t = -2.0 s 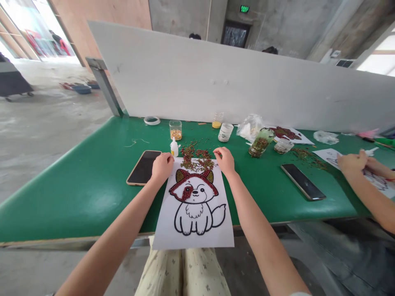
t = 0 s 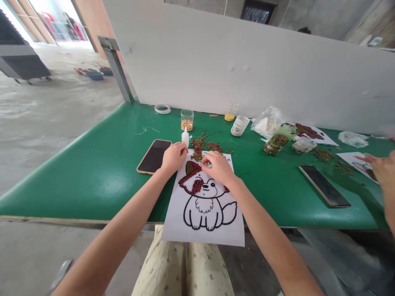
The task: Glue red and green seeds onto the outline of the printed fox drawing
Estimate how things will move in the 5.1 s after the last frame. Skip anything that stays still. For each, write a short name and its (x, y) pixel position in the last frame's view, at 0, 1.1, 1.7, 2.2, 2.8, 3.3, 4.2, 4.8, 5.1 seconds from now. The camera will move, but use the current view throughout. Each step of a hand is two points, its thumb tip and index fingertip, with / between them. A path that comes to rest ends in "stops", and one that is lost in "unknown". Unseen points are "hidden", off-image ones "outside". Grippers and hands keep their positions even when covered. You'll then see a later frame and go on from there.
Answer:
right hand: (203, 163)/(205, 166) (210, 194)/(209, 197) (210, 191)/(210, 195) (210, 194)/(209, 194) (206, 190)/(206, 193) (199, 194)/(201, 198) (198, 192)/(198, 195) (199, 193)/(198, 197) (216, 175)/(214, 179)

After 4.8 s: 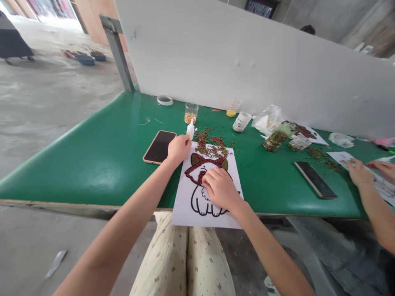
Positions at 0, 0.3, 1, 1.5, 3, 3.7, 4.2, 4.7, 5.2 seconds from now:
left hand: (188, 141)/(190, 147) (187, 141)/(190, 147) (187, 141)/(190, 147) (188, 141)/(190, 147) (187, 142)/(190, 147) (187, 142)/(190, 147) (200, 145)/(204, 144) (210, 149)/(210, 150) (191, 144)/(192, 145)
right hand: (205, 182)/(204, 186) (222, 166)/(220, 170) (212, 182)/(211, 184) (213, 181)/(212, 186) (238, 144)/(237, 145) (240, 142)/(236, 141) (226, 141)/(225, 140) (211, 147)/(212, 145) (218, 143)/(222, 141)

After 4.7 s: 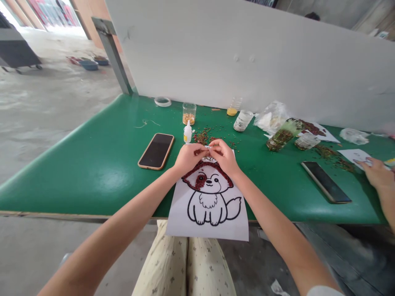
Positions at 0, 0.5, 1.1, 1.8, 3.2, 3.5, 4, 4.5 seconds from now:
left hand: (208, 152)/(208, 153) (188, 147)/(190, 148) (212, 155)/(214, 155) (208, 153)/(209, 157) (196, 148)/(194, 155) (188, 144)/(184, 150) (190, 141)/(188, 148) (186, 137)/(182, 145)
right hand: (209, 150)/(210, 147) (217, 145)/(221, 142) (211, 149)/(213, 149) (209, 149)/(210, 150) (222, 139)/(220, 143) (235, 135)/(234, 138) (245, 137)/(245, 136) (229, 146)/(223, 139)

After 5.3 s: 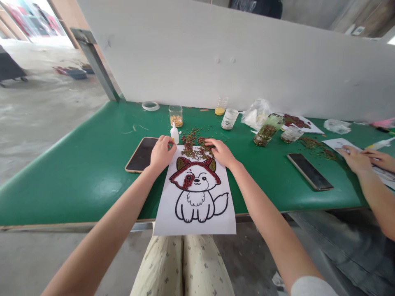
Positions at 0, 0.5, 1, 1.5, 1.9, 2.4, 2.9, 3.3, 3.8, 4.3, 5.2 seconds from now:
right hand: (214, 150)/(203, 141) (212, 151)/(203, 142) (212, 150)/(204, 141) (210, 151)/(204, 144) (208, 149)/(204, 145) (197, 186)/(189, 182) (199, 186)/(192, 175) (197, 186)/(189, 173) (196, 187)/(187, 177) (196, 188)/(187, 178) (194, 187)/(191, 188)

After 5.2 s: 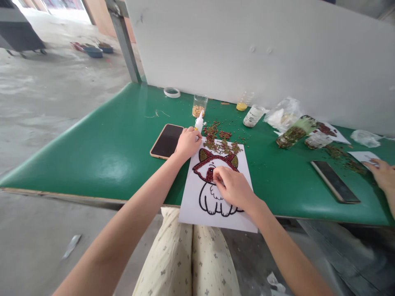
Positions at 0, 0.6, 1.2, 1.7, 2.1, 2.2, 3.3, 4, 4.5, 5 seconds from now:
left hand: (199, 138)/(202, 140) (199, 139)/(202, 140) (197, 137)/(201, 138) (194, 140)/(201, 138) (195, 139)/(201, 138) (195, 139)/(201, 138) (196, 137)/(202, 138) (193, 136)/(200, 132) (195, 134)/(196, 126) (200, 140)/(201, 123)
right hand: (218, 179)/(215, 179) (218, 179)/(215, 180) (238, 129)/(231, 127) (231, 136)/(222, 132) (230, 137)/(222, 128) (228, 137)/(219, 128) (218, 143)/(212, 138) (235, 165)/(230, 161) (255, 150)/(252, 147) (259, 147)/(255, 144)

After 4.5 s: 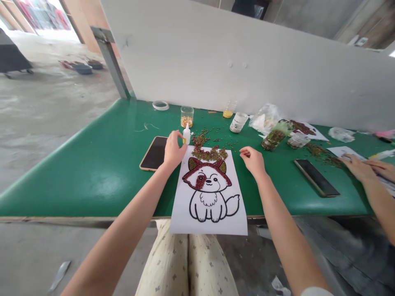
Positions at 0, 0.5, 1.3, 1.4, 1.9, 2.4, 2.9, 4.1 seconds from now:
small white glue bottle with yellow label: (186, 136) (185, 131) (182, 130) (183, 129) (186, 123) (214, 163) (212, 166) (211, 169)
left hand: (183, 145)/(184, 138) (189, 150)/(189, 134) (176, 132)/(171, 123) (179, 132)/(177, 123) (188, 128)/(186, 122) (219, 170)/(217, 158) (217, 171)/(217, 159) (211, 174)/(219, 166)
right hand: (242, 155)/(239, 152) (245, 152)/(241, 149) (238, 153)/(235, 151) (238, 153)/(234, 151) (237, 152)/(233, 152) (226, 159)/(215, 151) (207, 173)/(204, 155) (205, 174)/(208, 161)

